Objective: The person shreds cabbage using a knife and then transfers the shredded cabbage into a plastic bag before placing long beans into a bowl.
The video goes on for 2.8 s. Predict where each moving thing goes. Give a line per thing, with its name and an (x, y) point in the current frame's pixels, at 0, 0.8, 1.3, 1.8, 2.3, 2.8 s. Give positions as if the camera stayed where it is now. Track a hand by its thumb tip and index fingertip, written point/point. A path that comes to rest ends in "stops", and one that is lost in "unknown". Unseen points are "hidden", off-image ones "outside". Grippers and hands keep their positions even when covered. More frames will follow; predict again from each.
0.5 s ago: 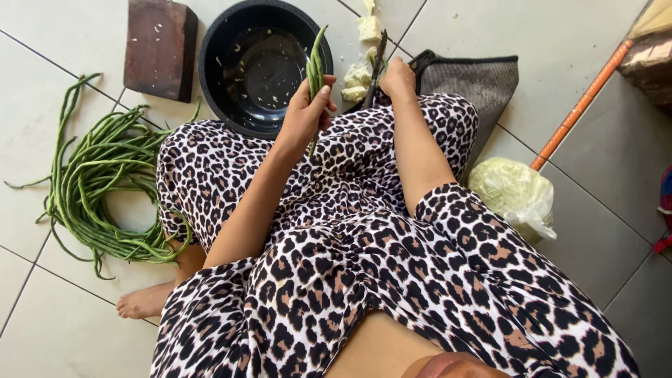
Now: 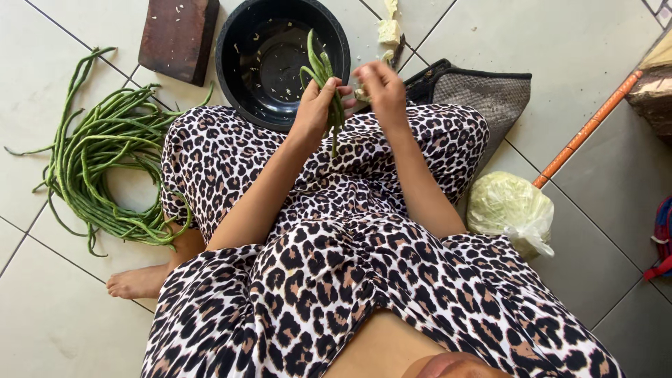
black plastic bowl: (281, 63) (281, 63) (295, 60) (334, 64) (289, 105) (281, 112)
small bunch of long beans: (328, 88) (90, 145) hidden hidden hidden hidden
kitchen knife: (395, 58) (338, 85) (320, 89) (367, 94) hidden hidden
left hand: (330, 78)/(340, 82) (95, 145)/(98, 136) (150, 193)/(122, 186) (219, 152)/(217, 132) (232, 170)/(228, 150) (229, 181)/(224, 162)
right hand: (361, 76)/(359, 75) (351, 95)/(353, 86) (332, 101)/(343, 93) (375, 109)/(388, 99) (353, 145)/(358, 128) (347, 149)/(349, 135)

